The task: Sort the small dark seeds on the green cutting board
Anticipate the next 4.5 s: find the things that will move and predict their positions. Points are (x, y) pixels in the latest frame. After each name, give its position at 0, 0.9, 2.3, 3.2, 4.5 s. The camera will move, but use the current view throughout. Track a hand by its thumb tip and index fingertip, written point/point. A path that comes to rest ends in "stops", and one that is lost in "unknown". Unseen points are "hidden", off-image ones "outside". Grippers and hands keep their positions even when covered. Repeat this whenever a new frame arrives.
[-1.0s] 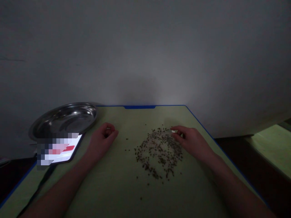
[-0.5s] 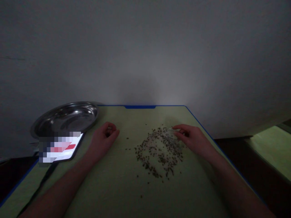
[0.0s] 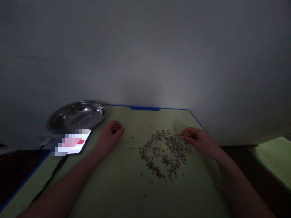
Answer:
clear plastic protractor: (180, 139) (144, 126) (128, 143) (127, 170) (136, 186)
left hand: (124, 130)/(121, 130) (120, 129)/(118, 129) (113, 123)/(114, 127) (114, 123)/(116, 128) (116, 125)/(117, 129)
right hand: (181, 137)/(181, 137) (143, 122)/(143, 120) (127, 137)/(126, 138) (125, 164)/(123, 164) (137, 178)/(135, 179)

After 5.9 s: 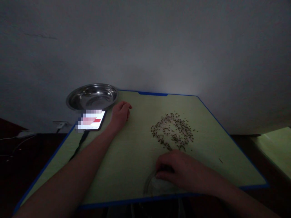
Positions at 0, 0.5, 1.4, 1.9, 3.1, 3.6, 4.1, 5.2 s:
clear plastic protractor: (160, 185) (160, 186) (198, 156) (197, 155) (192, 153) (191, 155) (194, 157) (185, 154)
right hand: (159, 177)/(158, 178) (160, 179)/(161, 181) (198, 148)/(199, 153) (197, 148)/(197, 152) (191, 145)/(190, 149) (190, 146)/(190, 150) (194, 148)/(195, 154) (186, 146)/(185, 149)

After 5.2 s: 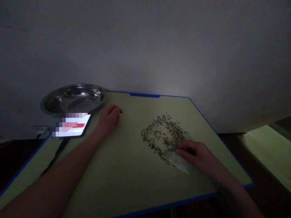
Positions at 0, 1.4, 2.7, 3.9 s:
clear plastic protractor: (176, 159) (174, 158) (162, 156) (164, 168)
right hand: (177, 150)/(177, 154) (173, 148)/(174, 153) (162, 146)/(163, 150) (165, 157)/(166, 161)

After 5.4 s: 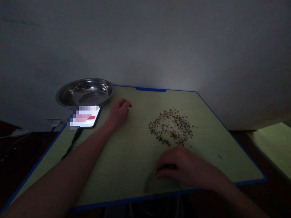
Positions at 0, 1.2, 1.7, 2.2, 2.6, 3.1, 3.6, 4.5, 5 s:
clear plastic protractor: (162, 183) (170, 181) (163, 185) (206, 152) (197, 153) (169, 124) (183, 104) (183, 100) (188, 106)
pile of small dark seeds and pale grains: (170, 128) (170, 128) (170, 128) (170, 128) (170, 128) (164, 123) (167, 120) stops
right hand: (158, 177)/(158, 175) (170, 172)/(169, 174) (166, 181)/(165, 182) (212, 146)/(212, 152) (199, 148)/(198, 150) (172, 122)/(171, 123) (186, 100)/(185, 103) (185, 95)/(183, 97) (190, 101)/(189, 104)

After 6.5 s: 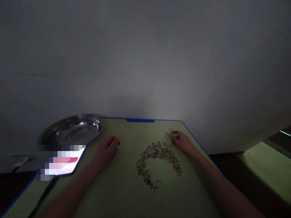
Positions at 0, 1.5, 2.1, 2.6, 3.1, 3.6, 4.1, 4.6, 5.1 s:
clear plastic protractor: (170, 140) (130, 167) (139, 184) (178, 185) (166, 204) (157, 186) (156, 205) (157, 194) (157, 195)
pile of small dark seeds and pale grains: (159, 156) (144, 171) (152, 181) (158, 172) (159, 172) (159, 166) stops
right hand: (171, 136)/(171, 134) (129, 160)/(126, 160) (141, 178)/(140, 179) (178, 178)/(175, 181) (165, 193)/(162, 196) (157, 177)/(156, 180) (156, 192)/(155, 197) (158, 183)/(157, 187) (157, 184)/(156, 188)

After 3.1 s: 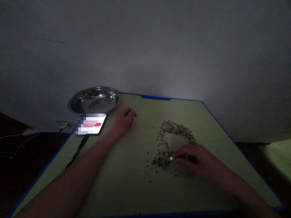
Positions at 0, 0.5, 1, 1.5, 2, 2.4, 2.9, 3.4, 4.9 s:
clear plastic protractor: (178, 168) (170, 153) (168, 166) (170, 159) (170, 160) (165, 154) (168, 152) (163, 156) (167, 149)
pile of small dark seeds and pale grains: (172, 143) (172, 138) (172, 138) (172, 138) (172, 138) (172, 136) (172, 137) (171, 135) (170, 138)
right hand: (178, 159)/(174, 161) (170, 146)/(169, 149) (170, 158)/(168, 161) (172, 151)/(170, 154) (171, 152)/(169, 155) (166, 146)/(165, 150) (168, 144)/(167, 149) (163, 148)/(163, 153) (167, 141)/(166, 146)

